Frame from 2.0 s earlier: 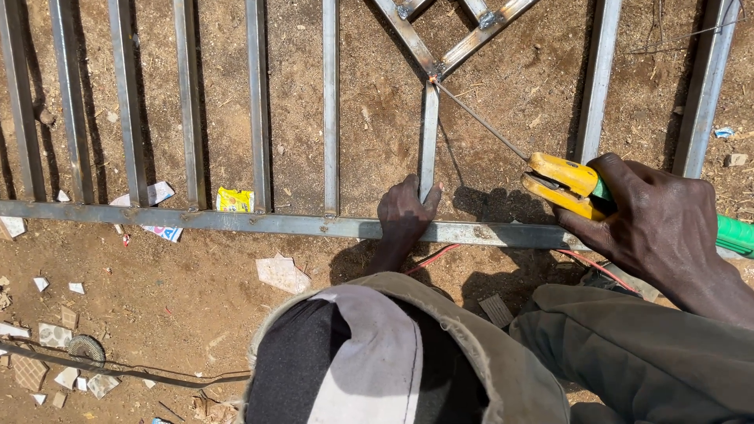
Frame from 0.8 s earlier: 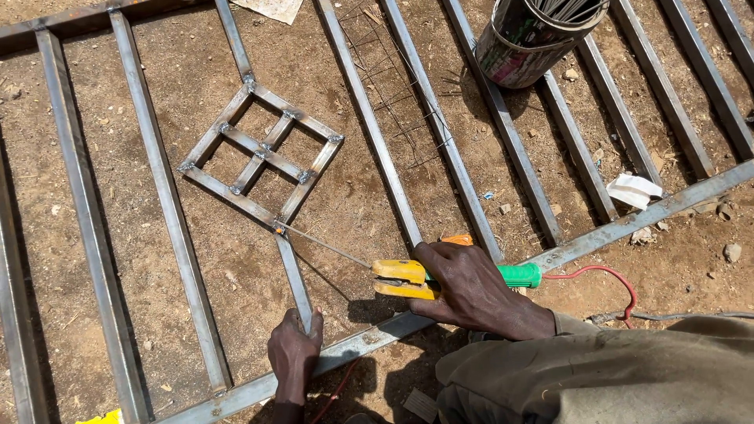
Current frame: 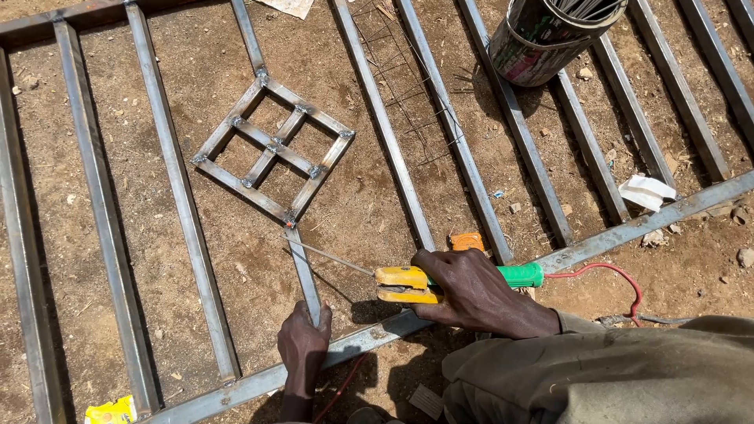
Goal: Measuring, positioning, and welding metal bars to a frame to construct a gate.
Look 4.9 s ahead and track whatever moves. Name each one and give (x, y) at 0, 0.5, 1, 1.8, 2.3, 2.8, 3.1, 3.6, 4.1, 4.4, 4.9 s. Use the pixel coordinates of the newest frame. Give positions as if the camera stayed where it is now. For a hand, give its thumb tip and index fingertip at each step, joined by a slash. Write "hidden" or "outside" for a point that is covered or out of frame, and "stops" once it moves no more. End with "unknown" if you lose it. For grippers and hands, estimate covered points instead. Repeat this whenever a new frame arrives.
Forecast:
yellow and green electrode holder with welding rod: (432, 283) (430, 287) (417, 278) (411, 282) (411, 281) (409, 280) (405, 281) (401, 278) (401, 277) (404, 275) (411, 273)
left hand: (325, 306)/(303, 304) (322, 306)/(302, 304) (310, 313)/(296, 319) (315, 306)/(303, 318) (316, 308)/(302, 312) (312, 309)/(299, 315) (314, 307)/(301, 316) (314, 309)/(302, 316) (314, 310)/(293, 306) (311, 308)/(297, 315) (310, 308)/(296, 314)
right hand: (419, 304)/(419, 271) (412, 308)/(414, 275) (411, 303)/(415, 264) (394, 298)/(410, 273) (397, 299)/(411, 273) (396, 299)/(405, 267) (390, 299)/(403, 271) (387, 299)/(393, 267) (384, 296)/(398, 269) (388, 294)/(404, 269) (396, 297)/(409, 264)

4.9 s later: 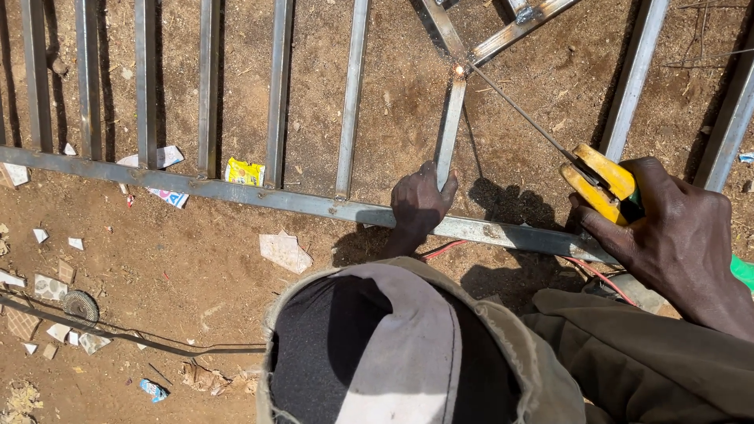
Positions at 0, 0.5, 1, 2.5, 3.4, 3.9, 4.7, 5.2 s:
yellow and green electrode holder with welding rod: (621, 194) (615, 197) (617, 197) (616, 195) (605, 191) (606, 191) (603, 187) (604, 185)
right hand: (580, 212)/(624, 183) (577, 210)/(616, 184) (580, 213)/(621, 182) (576, 211)/(619, 182) (568, 210)/(598, 164) (569, 203)/(607, 172) (567, 202)/(603, 164) (567, 197)/(611, 174)

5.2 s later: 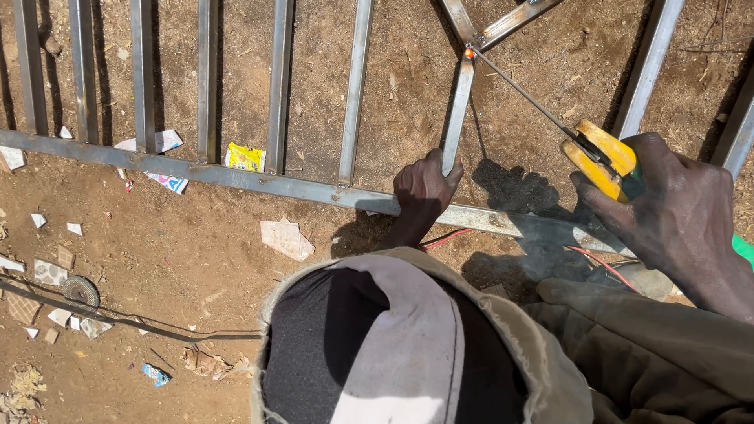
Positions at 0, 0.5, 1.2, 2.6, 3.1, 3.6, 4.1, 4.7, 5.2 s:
yellow and green electrode holder with welding rod: (622, 171) (630, 168) (682, 172) (739, 187) outside outside outside outside outside
short square steel bar: (457, 115) (458, 115) (456, 121) (449, 130) (449, 130) (455, 131) (454, 129) (457, 135) (452, 124)
left hand: (459, 161)/(440, 163) (465, 161)/(438, 163) (476, 177)/(445, 166) (455, 178)/(443, 173) (472, 159)/(449, 165) (477, 161)/(453, 167) (484, 160)/(451, 164) (548, 117)/(512, 112) (684, 208)/(743, 178)
right hand: (582, 183)/(630, 159) (591, 186)/(630, 152) (633, 185)/(682, 158) (684, 198)/(744, 154) (717, 209)/outside (708, 196)/outside (727, 212)/outside outside outside

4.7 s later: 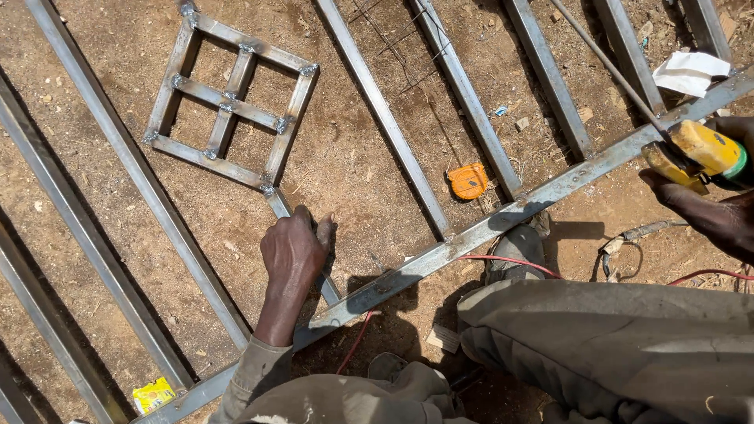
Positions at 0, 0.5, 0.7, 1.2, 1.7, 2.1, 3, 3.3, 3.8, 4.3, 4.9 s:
yellow and green electrode holder with welding rod: (710, 157) outside outside (741, 148) hidden hidden hidden hidden hidden hidden hidden
orange tape measure: (468, 181) (468, 181) (469, 187) (467, 186) (444, 230) (423, 263) (523, 172) (516, 186) (511, 189) (511, 191) (528, 179)
left hand: (327, 216)/(304, 227) (473, 196)/(484, 156) (479, 195)/(489, 156) (488, 179)/(478, 150) (421, 245)/(412, 232) (372, 312)/(367, 300) (309, 277)/(299, 272) (313, 275)/(302, 274) (312, 276)/(305, 273) (312, 276)/(307, 269) (310, 277)/(305, 265)
right hand: (656, 185)/(707, 125) outside outside (733, 118)/outside (429, 263)/(407, 221) (395, 297)/(393, 268) (494, 186)/(505, 186) (485, 204)/(490, 191) (485, 206)/(491, 191) (483, 206)/(492, 192) (502, 193)/(504, 191)

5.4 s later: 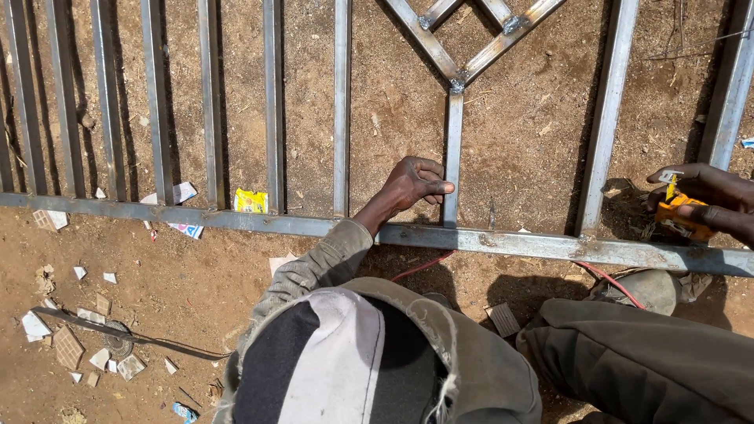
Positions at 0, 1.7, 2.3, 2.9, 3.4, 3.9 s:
orange tape measure: (683, 217) (647, 180) (647, 180) (647, 180) hidden hidden

